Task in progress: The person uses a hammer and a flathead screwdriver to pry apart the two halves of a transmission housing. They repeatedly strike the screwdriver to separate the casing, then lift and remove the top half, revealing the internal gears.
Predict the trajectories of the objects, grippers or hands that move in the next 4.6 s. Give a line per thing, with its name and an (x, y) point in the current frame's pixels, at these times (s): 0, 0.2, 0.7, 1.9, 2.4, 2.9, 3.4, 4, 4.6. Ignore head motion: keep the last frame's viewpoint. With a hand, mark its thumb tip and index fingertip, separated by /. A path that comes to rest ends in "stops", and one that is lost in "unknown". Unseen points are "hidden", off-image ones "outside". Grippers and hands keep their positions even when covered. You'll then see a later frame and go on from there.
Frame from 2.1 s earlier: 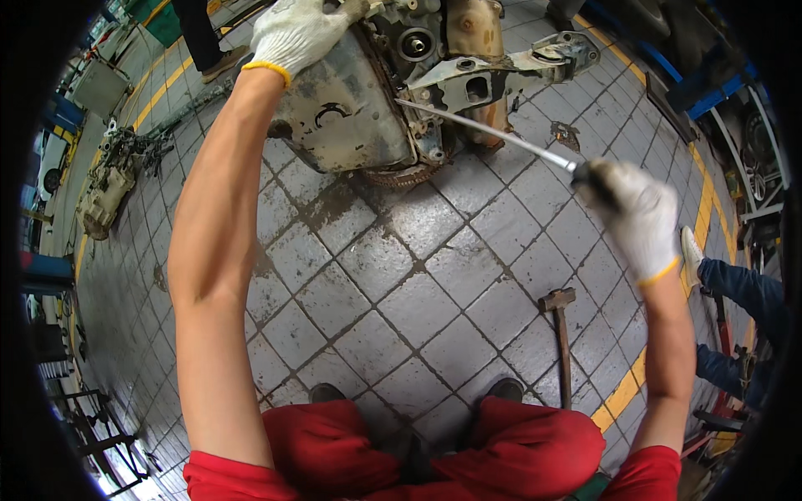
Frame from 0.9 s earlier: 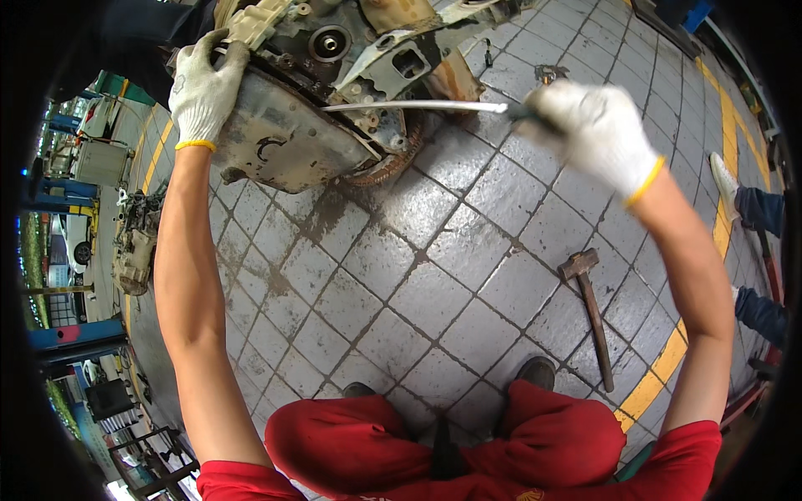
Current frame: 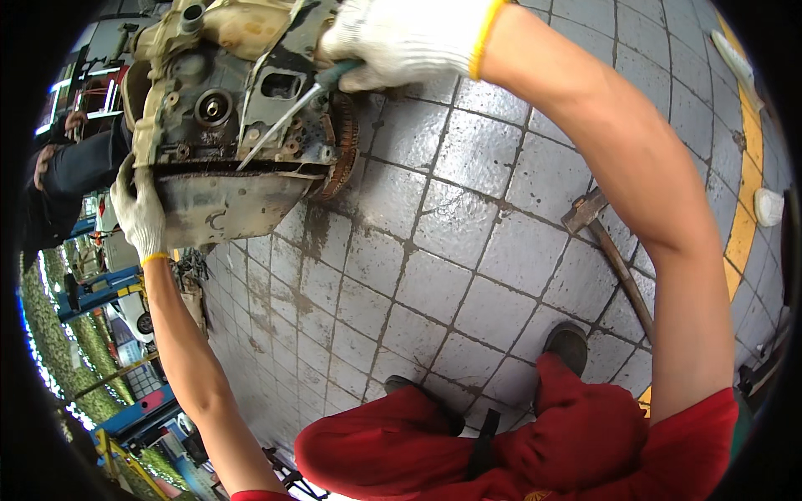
long flathead screwdriver with green handle: (298, 106) (303, 98) (306, 118) (679, 202) (636, 232) stops
engine / transmission housing with dark oil pan: (232, 125) (227, 127) (216, 133) (259, 105) (259, 105) (294, 54) (290, 57) (292, 65) (280, 91)
left hand: (137, 165)/(129, 155) (132, 173)/(125, 158) (127, 172)/(121, 161) (121, 210)/(130, 189) (163, 193)/(177, 169) (162, 164)/(177, 143) (148, 158)/(157, 142) (158, 157)/(170, 140) (166, 165)/(182, 149)
right hand: (350, 78)/(366, 53) (346, 64)/(350, 38) (330, 79)/(323, 69) (666, 244)/(679, 242) (157, 62)/outside outside outside outside (164, 16)/outside

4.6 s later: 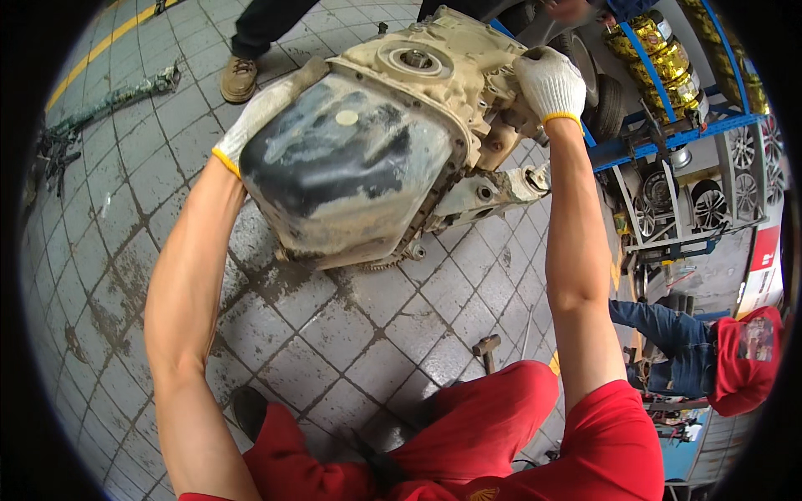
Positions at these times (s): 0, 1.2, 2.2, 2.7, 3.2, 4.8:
engine / transmission housing with dark oil pan: (395, 144) (454, 192) (472, 277) (474, 268) (419, 258) (410, 191)
left hand: (322, 60)/(337, 75) (288, 264)/(346, 277) (320, 308)/(354, 323) (321, 304)/(345, 307) (334, 365)/(343, 322) (562, 154)/(544, 86)
right hand: (521, 55)/(527, 54) (584, 142)/(590, 136) (615, 262)/(615, 254) (605, 266)/(608, 257) (582, 280)/(586, 273) (590, 296)/(592, 270)

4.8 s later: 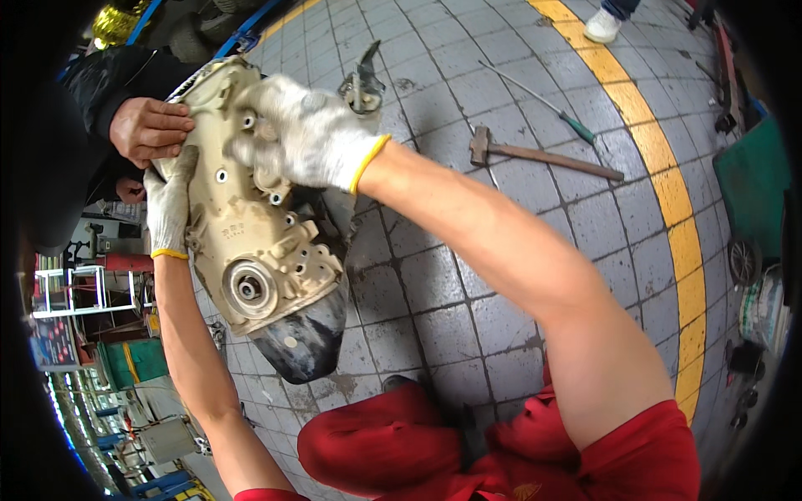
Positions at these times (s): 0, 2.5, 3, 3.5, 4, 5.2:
engine / transmission housing with dark oil pan: (263, 219) (256, 212) (262, 211) (282, 195) (268, 187) (271, 186)
left hand: (184, 149)/(162, 154) (182, 177)/(177, 175) (169, 208)/(167, 203) (194, 144)/(158, 146) (194, 141)/(160, 152) (197, 136)/(174, 124)
right hand: (234, 150)/(247, 112) (540, 163)/(551, 127) (232, 261)/(231, 222) (254, 244)/(232, 188) (255, 237)/(228, 179) (251, 229)/(228, 178)

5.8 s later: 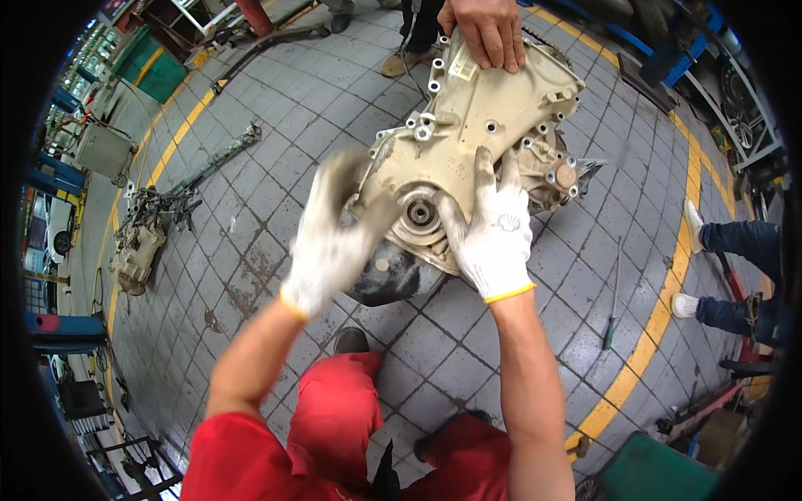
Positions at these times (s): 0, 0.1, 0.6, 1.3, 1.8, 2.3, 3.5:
engine / transmission housing with dark oil pan: (461, 163) (463, 171) (463, 175) (450, 176) (467, 184) stops
left hand: (393, 199)/(360, 151) (386, 287)/(364, 233) (392, 432)/(385, 413) (278, 426)/(283, 422) outside outside outside
right hand: (445, 201)/(487, 150) (447, 210)/(487, 155) (474, 213)/(515, 164) (471, 202)/(540, 180) (526, 218)/(525, 248) (554, 224)/(546, 251) (298, 330)/(340, 345)

